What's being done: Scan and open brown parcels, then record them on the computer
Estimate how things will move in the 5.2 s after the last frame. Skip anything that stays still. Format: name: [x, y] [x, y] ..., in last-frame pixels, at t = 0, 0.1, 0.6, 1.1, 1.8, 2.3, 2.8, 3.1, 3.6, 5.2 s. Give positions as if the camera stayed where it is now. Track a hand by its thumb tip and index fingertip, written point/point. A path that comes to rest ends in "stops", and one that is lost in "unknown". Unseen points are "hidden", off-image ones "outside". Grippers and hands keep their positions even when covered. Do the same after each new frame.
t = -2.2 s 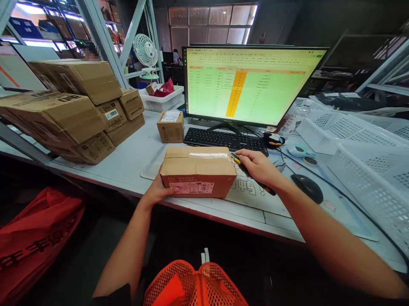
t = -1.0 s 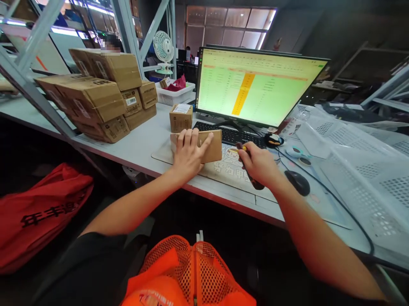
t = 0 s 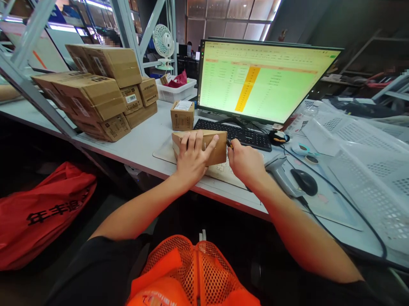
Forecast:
taped brown cardboard parcel: [201, 147] [202, 148] [200, 139] [207, 149] [200, 152] [203, 151] [203, 148] [206, 151] [202, 151] [271, 215]
black and yellow utility knife: [231, 146] [232, 147] [244, 146] [221, 140] [240, 163] [247, 171] stops
left hand: [207, 164]/[217, 135] [207, 163]/[218, 136] [195, 162]/[196, 123] [195, 171]/[193, 127] [178, 159]/[174, 138] [209, 153]/[201, 146] [208, 153]/[200, 149] [206, 147]/[201, 143] [202, 164]/[198, 162] unknown
right hand: [230, 149]/[231, 150] [230, 151]/[231, 152] [239, 148]/[233, 144] [228, 141]/[217, 138] [244, 164]/[240, 162] [231, 135]/[228, 133] [208, 120]/[211, 127] [205, 123]/[210, 133] [204, 124]/[209, 134] outside/[378, 236]

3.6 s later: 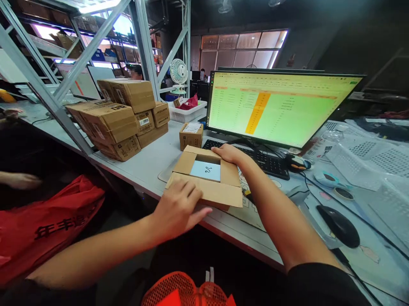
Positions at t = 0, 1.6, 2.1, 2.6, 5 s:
taped brown cardboard parcel: [206, 178] [293, 303] hidden hidden hidden

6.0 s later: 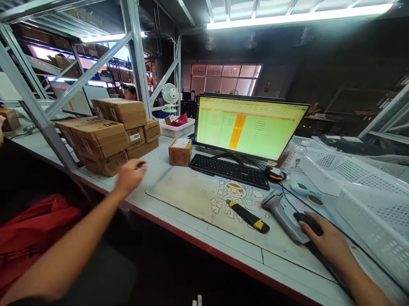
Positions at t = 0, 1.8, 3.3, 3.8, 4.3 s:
left hand: [159, 160]/[159, 158] [204, 171]/[204, 164] [204, 175]/[203, 165] stops
right hand: [302, 222]/[303, 214] [309, 222]/[315, 218] [309, 221]/[316, 220] stops

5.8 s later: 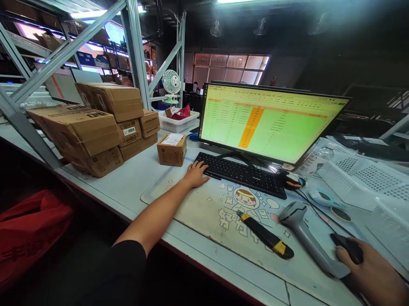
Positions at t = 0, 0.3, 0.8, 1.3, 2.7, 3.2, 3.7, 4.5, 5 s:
small brown printed parcel with white label: [172, 149] [172, 149] [172, 149] [173, 148] [196, 180] hidden hidden [164, 178] [196, 195]
grey handheld barcode scanner: [310, 240] [310, 240] [310, 240] [310, 240] [305, 226] [299, 230] [298, 227] [297, 223] [307, 224]
black computer mouse: [347, 248] [348, 248] [349, 248] [351, 245] [362, 262] stops
left hand: [209, 178]/[208, 166] [209, 177]/[208, 166] [190, 149]/[180, 139] [182, 151]/[161, 139] [189, 202]/[171, 161] unknown
right hand: [337, 241]/[344, 239] [337, 240]/[347, 241] [338, 240]/[346, 241] [345, 240]/[346, 236] [297, 237]/[302, 238] [285, 194]/[292, 199] [251, 188]/[256, 186] [296, 224]/[300, 219] [299, 232]/[304, 236]

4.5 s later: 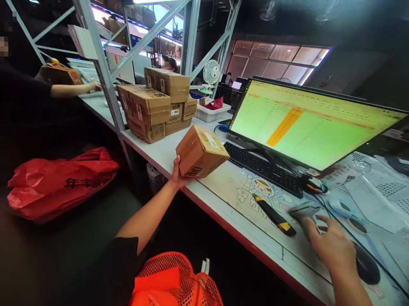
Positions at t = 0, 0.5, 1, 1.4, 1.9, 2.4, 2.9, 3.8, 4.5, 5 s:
small brown printed parcel with white label: [201, 153] [225, 170] [232, 191] [223, 190] [225, 189] [230, 181] [237, 177] stops
grey handheld barcode scanner: [308, 217] [317, 219] [310, 220] [305, 220] [298, 215] [298, 215] [306, 219] [287, 175] [324, 212] [324, 212]
black computer mouse: [366, 263] [366, 263] [366, 263] [366, 263] [366, 263] [366, 263] [366, 263] hidden [356, 246] [354, 254]
left hand: [180, 154]/[197, 154] [197, 165]/[212, 168] [216, 176]/[227, 184] [225, 169]/[217, 177] [215, 196]/[224, 172] [232, 173]/[236, 165] [240, 156]/[238, 156] [239, 152]/[236, 155] [224, 190]/[216, 155] [225, 191]/[216, 155]
right hand: [307, 214]/[312, 215] [308, 221]/[312, 228] unknown

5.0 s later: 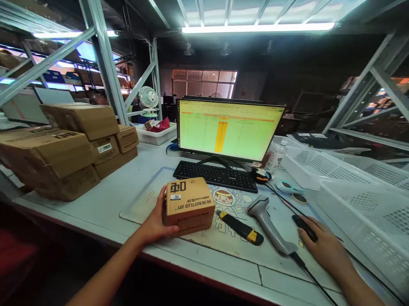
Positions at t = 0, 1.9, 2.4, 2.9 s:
small brown printed parcel with white label: [189, 206] [7, 112] [23, 112] [18, 113]
left hand: [179, 228]/[164, 184] [21, 116]/outside [17, 121]/outside [159, 164]/[161, 157]

